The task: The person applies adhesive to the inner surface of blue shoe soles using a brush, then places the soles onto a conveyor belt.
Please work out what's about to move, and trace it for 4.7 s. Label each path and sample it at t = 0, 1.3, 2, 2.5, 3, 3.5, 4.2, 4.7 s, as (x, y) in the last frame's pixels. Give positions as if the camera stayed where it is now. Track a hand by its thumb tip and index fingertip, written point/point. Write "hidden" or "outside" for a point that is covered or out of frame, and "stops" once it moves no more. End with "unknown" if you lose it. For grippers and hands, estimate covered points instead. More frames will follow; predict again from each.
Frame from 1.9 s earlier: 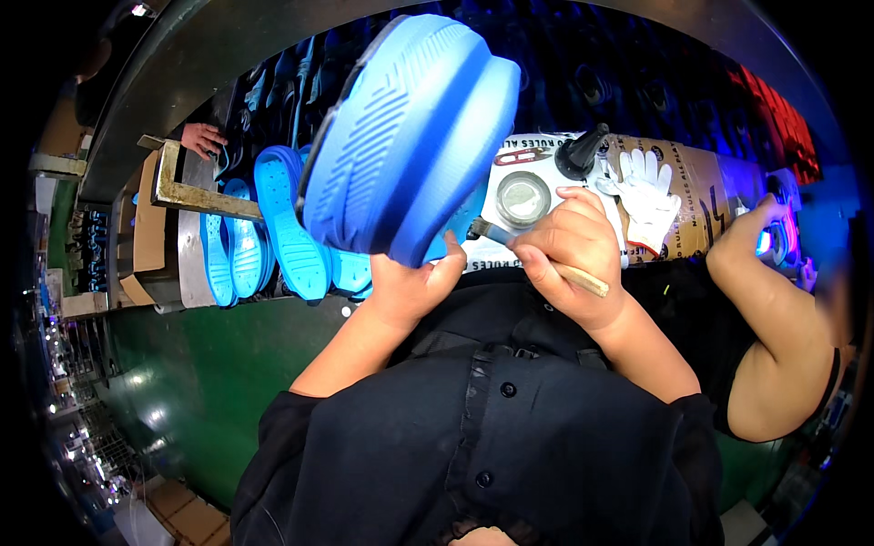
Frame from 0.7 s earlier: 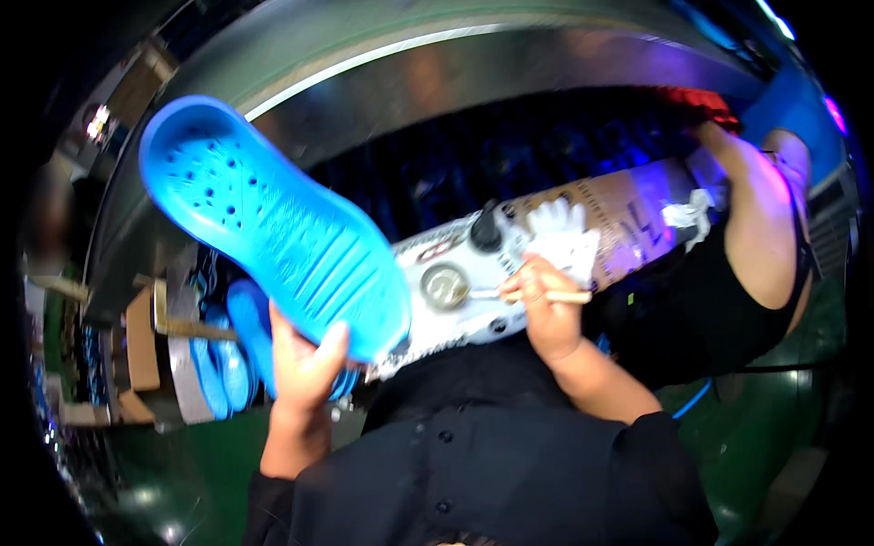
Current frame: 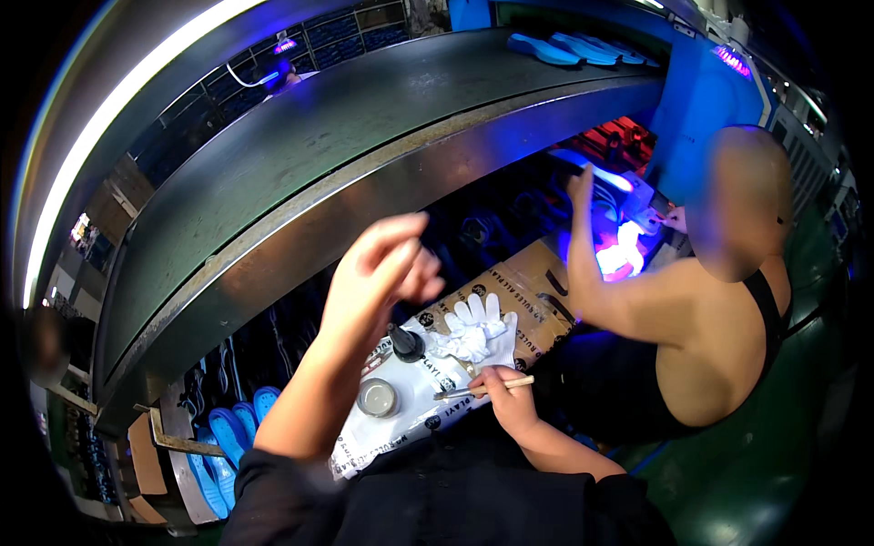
wooden-handled glue brush: (485, 389) (398, 398) (373, 433) (368, 443) (374, 439) (370, 435) (470, 398) (501, 390)
blue shoe sole: (229, 435) (239, 436) (248, 400) (251, 403) (244, 412) (243, 406) (340, 381) (569, 54)
left hand: (415, 244)/(421, 221) (289, 463)/(273, 443) (317, 444)/(294, 425) (321, 445)/(299, 429) (321, 446)/(308, 436) (320, 442)/(297, 429) (333, 450)/(348, 376) (460, 200)/(478, 196)
right hand: (485, 369)/(474, 385) (398, 372)/(392, 392) (357, 425)/(367, 431) (353, 442)/(363, 443) (358, 434)/(368, 437) (359, 426)/(369, 433) (457, 382)/(452, 400) (502, 372)/(490, 388)

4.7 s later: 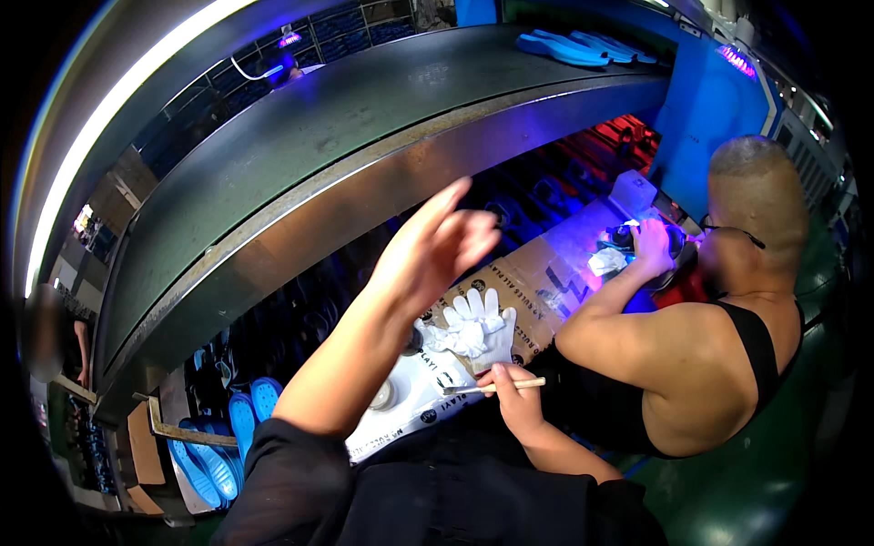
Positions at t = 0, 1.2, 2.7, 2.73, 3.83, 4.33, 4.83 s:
wooden-handled glue brush: (494, 386) (394, 385) (365, 427) (365, 427) (377, 425) (436, 409) (486, 391)
blue shoe sole: (266, 400) (285, 432) (250, 385) (251, 385) (243, 378) (414, 325) (537, 45)
left hand: (451, 196)/(470, 192) (280, 459)/(289, 447) (320, 435)/(292, 418) (320, 435)/(293, 418) (312, 430)/(282, 411) (350, 414)/(381, 352) (366, 262)/(375, 242)
right hand: (495, 368)/(483, 383) (379, 383)/(388, 386) (349, 422)/(361, 423) (347, 425)/(359, 426) (364, 412)/(371, 425) (440, 388)/(438, 401) (479, 375)/(471, 390)

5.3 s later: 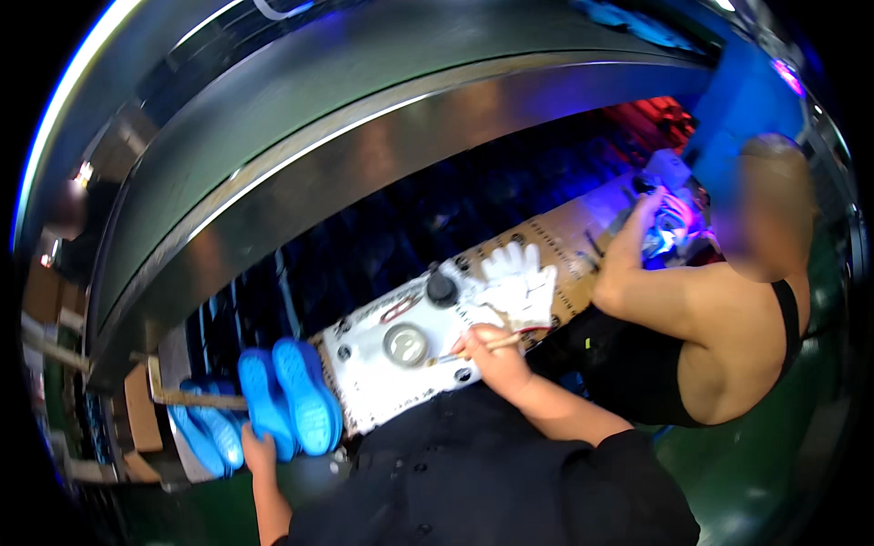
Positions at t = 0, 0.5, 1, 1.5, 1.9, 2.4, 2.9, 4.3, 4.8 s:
wooden-handled glue brush: (475, 349) (422, 341) (441, 333) (417, 382) (412, 383) (417, 377) (438, 391) (494, 360) (542, 348)
blue shoe sole: (266, 399) (242, 403) (242, 398) (255, 353) (278, 348) (303, 352) (345, 362) (327, 322) (631, 20)
left hand: (263, 436)/(247, 423) (272, 435)/(279, 426) (294, 424)/(290, 407) (337, 390)/(310, 373) (350, 394)/(324, 378) (359, 402)/(328, 377) (361, 397)/(346, 374) (340, 405)/(342, 337) (566, 78)/(559, 83)
right hand: (465, 336)/(458, 351) (412, 342)/(419, 341) (426, 331)/(428, 337) (403, 369)/(406, 376) (396, 375)/(405, 379) (392, 372)/(408, 375) (393, 385)/(407, 386) (488, 341)/(480, 357) (546, 327)/(532, 345)

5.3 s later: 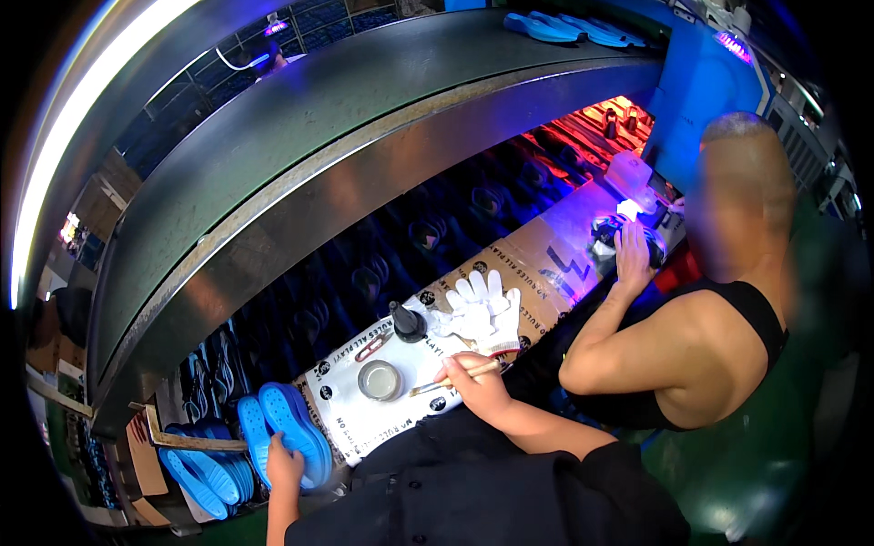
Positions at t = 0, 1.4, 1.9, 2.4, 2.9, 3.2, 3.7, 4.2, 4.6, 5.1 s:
wooden-handled glue brush: (455, 378) (383, 425) (382, 424) (392, 423) (383, 423) (389, 417) (443, 389) (496, 375) (489, 373) (436, 372)
blue shoe sole: (296, 433) (251, 395) (254, 391) (259, 398) (282, 438) (259, 392) (229, 371) (506, 40) (536, 27) hidden
left hand: (291, 449)/(277, 431) (330, 426)/(305, 405) (331, 430)/(307, 410) (336, 432)/(315, 413) (339, 430)/(331, 419) (334, 425)/(317, 412) (302, 419)/(273, 387) (428, 77)/(438, 86) (309, 350)/(304, 328) (266, 470)/(256, 463)
right hand: (444, 363)/(440, 379) (364, 421)/(374, 424) (366, 420)/(376, 422) (375, 422)/(384, 422) (369, 419)/(379, 423) (373, 411)/(383, 418) (436, 370)/(430, 390) (491, 354)/(482, 371) (488, 352)/(476, 371) (426, 359)/(424, 375)

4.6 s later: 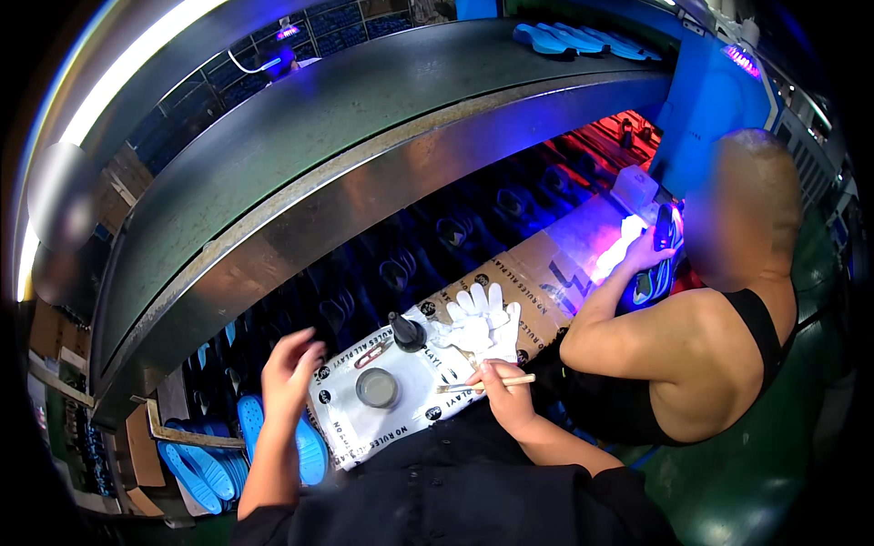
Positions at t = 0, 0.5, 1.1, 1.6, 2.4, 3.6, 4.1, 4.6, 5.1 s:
wooden-handled glue brush: (486, 385) (434, 382) (397, 380) (409, 373) (376, 422) (381, 426) (389, 422) (453, 394) (503, 382)
blue shoe sole: (253, 425) (253, 425) (250, 437) (241, 406) (253, 381) (258, 386) (263, 381) (273, 366) (560, 47)
left hand: (310, 354)/(306, 333) (262, 468)/(254, 461) (274, 463)/(279, 465) (307, 437)/(292, 424) (328, 432)/(305, 412) (328, 429)/(313, 423) (328, 429)/(312, 422) (297, 440)/(304, 386) (467, 132)/(476, 134)
right hand: (485, 365)/(473, 382) (425, 368)/(421, 384) (382, 377)/(389, 380) (398, 356)/(396, 373) (358, 413)/(371, 419) (362, 415)/(376, 424) (370, 410)/(382, 419) (446, 376)/(441, 392) (500, 363)/(490, 379)

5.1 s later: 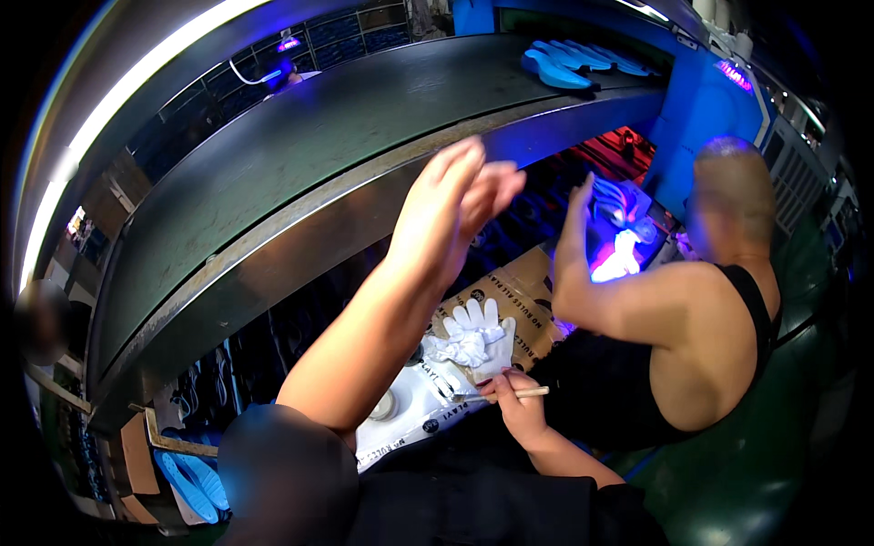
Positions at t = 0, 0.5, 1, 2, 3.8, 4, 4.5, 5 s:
wooden-handled glue brush: (500, 394) (461, 401) (450, 406) (369, 440) (373, 439) (391, 437) (453, 409) (493, 401)
blue shoe sole: (293, 445) (299, 443) (307, 446) (262, 397) (259, 422) (255, 403) (295, 385) (528, 65)
left hand: (469, 155)/(477, 155) (292, 449)/(276, 432) (303, 465)/(290, 458) (322, 444)/(302, 424) (328, 443)/(314, 429) (329, 443)/(308, 426) (319, 457)/(327, 403) (441, 161)/(426, 148)
right hand: (497, 376)/(487, 392) (453, 386)/(447, 400) (439, 390)/(436, 407) (349, 436)/(360, 441) (358, 434)/(369, 439) (374, 424)/(384, 436) (447, 391)/(443, 409) (487, 383)/(478, 401)

